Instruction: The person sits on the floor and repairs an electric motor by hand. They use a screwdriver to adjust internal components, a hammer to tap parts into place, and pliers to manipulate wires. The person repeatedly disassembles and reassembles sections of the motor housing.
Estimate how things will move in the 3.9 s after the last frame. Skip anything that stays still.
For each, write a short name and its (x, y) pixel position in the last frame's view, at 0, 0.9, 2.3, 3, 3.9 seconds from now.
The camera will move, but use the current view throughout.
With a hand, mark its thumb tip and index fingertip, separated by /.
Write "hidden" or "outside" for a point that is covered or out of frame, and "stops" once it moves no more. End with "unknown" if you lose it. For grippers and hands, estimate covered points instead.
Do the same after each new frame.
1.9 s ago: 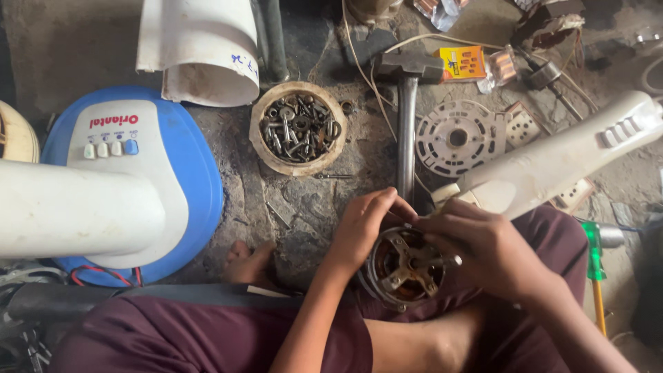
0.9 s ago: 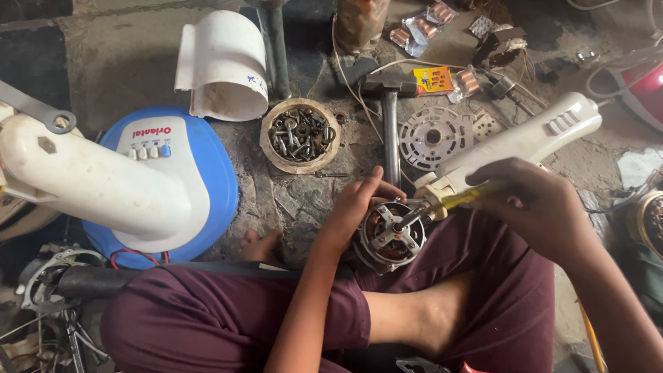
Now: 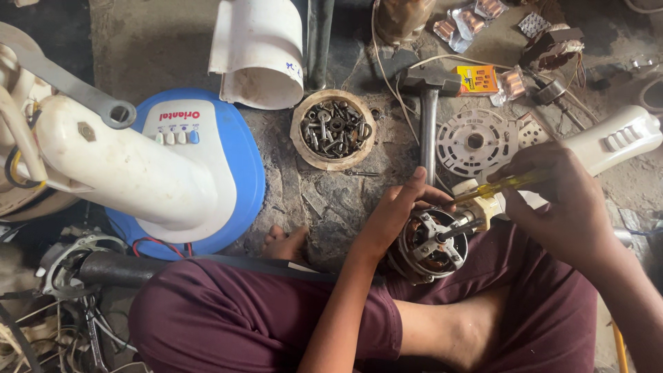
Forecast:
yellow-handled screwdriver: (485, 191) (478, 188) (470, 195) (460, 193) (464, 195)
left hand: (418, 168)/(447, 204) (415, 168)/(445, 202) (413, 168)/(438, 204) (408, 167)/(441, 200) (395, 162)/(444, 200)
right hand: (506, 191)/(520, 169) (491, 216)/(467, 179) (473, 211)/(446, 165) (468, 185)/(469, 156) (472, 189)/(467, 158)

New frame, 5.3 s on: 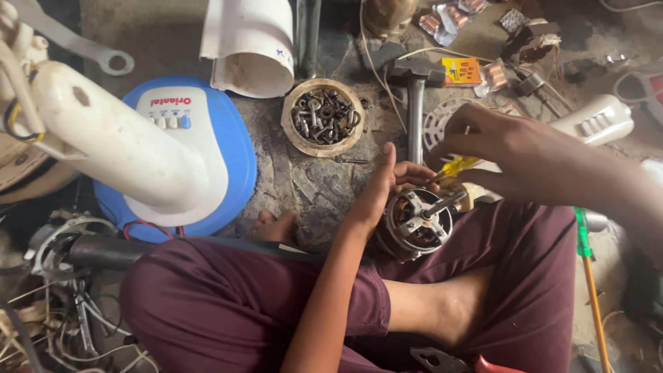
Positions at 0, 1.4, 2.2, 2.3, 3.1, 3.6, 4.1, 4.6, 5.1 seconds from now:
yellow-handled screwdriver: (454, 168) (472, 171) (462, 166) (459, 166) (462, 171) (465, 165) (466, 164) (457, 177) (457, 164)
round metal fan motor: (416, 222) (423, 224) (430, 224) (425, 221) (422, 224) (428, 222) (427, 222) (427, 221) (424, 216)
left hand: (386, 146)/(436, 177) (408, 154)/(443, 189) (457, 211)/(462, 195) (453, 210)/(464, 184) (465, 216)/(435, 195) (466, 207)/(446, 184) (463, 203)/(460, 190) (465, 205)/(458, 197) (437, 194)/(442, 176)
right hand: (458, 183)/(437, 158) (482, 183)/(475, 145) (467, 182)/(451, 152) (464, 178)/(446, 160) (472, 186)/(453, 153) (472, 176)/(456, 145) (475, 173)/(462, 150) (460, 186)/(452, 169) (460, 175)/(446, 153)

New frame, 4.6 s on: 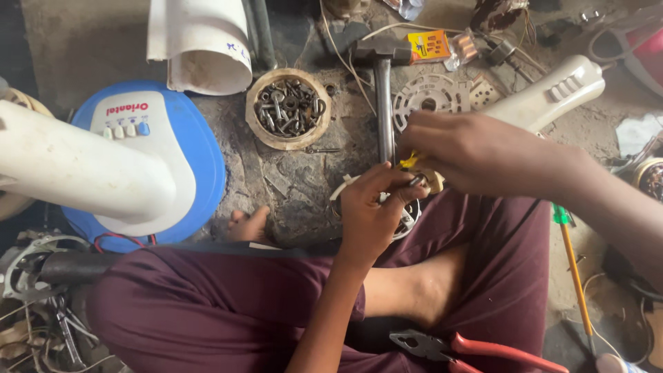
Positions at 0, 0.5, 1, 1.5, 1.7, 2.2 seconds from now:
yellow-handled screwdriver: (412, 161) (411, 147) (408, 154) (410, 152) (412, 156) (426, 156)
left hand: (424, 189)/(416, 181) (395, 180)/(399, 161) (369, 172)/(386, 164) (369, 165)/(392, 166) (373, 161)/(398, 166) (371, 163)/(399, 166)
right hand: (415, 170)/(406, 152) (415, 158)/(400, 136) (409, 172)/(398, 139) (408, 169)/(395, 135) (410, 153)/(405, 124) (442, 160)/(434, 142)

